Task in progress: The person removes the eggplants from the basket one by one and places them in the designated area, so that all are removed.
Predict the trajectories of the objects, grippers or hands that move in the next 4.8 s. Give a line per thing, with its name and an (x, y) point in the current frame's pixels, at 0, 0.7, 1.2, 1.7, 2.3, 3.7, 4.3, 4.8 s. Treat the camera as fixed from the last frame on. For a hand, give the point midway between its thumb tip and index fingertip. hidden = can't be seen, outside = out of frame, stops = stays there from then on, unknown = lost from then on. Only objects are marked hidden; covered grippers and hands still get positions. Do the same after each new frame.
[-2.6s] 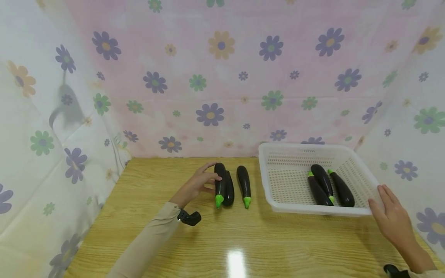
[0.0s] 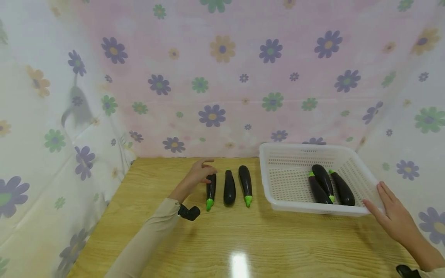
dark purple eggplant: (318, 191) (318, 191) (318, 191) (318, 191) (318, 191) (323, 190) (331, 192) (329, 182)
left hand: (220, 164) (251, 158) (273, 157) (295, 160) (312, 167) (333, 179) (344, 189) (334, 170)

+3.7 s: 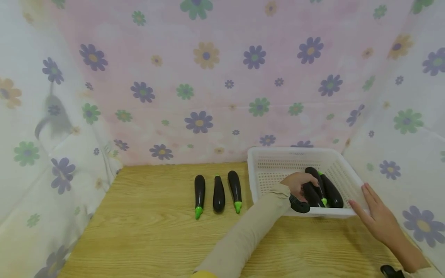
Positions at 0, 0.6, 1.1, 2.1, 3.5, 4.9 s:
dark purple eggplant: (311, 196) (319, 198) (318, 188) (288, 169) (239, 168) (202, 180)
left hand: (321, 185) (332, 194) (322, 175) (293, 157) (243, 154) (204, 168)

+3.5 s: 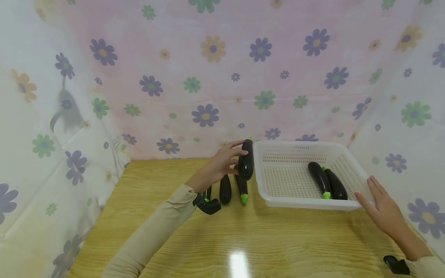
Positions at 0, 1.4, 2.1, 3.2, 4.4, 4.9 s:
dark purple eggplant: (246, 159) (210, 167) (198, 169) (192, 180) (192, 186) (189, 186)
left hand: (250, 146) (212, 160) (200, 162) (195, 174) (194, 181) (190, 181)

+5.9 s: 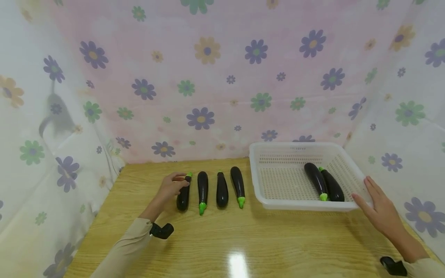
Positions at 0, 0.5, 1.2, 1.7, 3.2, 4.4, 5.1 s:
left hand: (191, 178) (215, 171) (248, 163) (263, 160) (303, 162) (315, 170) (326, 173)

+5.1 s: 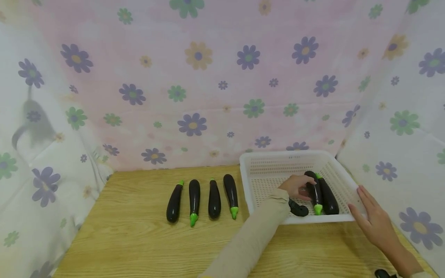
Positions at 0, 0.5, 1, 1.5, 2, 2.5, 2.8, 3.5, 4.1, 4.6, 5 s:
dark purple eggplant: (314, 192) (325, 189) (319, 186) (322, 185) (314, 174) (311, 174) (300, 173) (281, 171) (262, 172) (251, 174) (244, 178)
left hand: (320, 182) (328, 186) (333, 181) (332, 181) (322, 169) (318, 168) (306, 168) (286, 166) (267, 167) (256, 169) (248, 172)

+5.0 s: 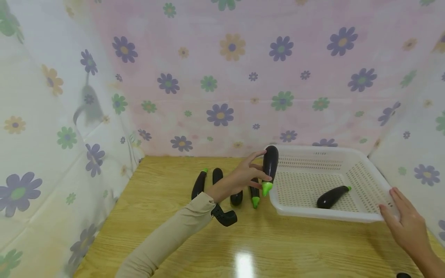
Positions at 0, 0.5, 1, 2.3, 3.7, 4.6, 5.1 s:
dark purple eggplant: (270, 168) (258, 170) (248, 170) (223, 171) (200, 175) (193, 176) (188, 180)
left hand: (273, 164) (261, 165) (249, 164) (223, 166) (201, 169) (193, 174) (188, 178)

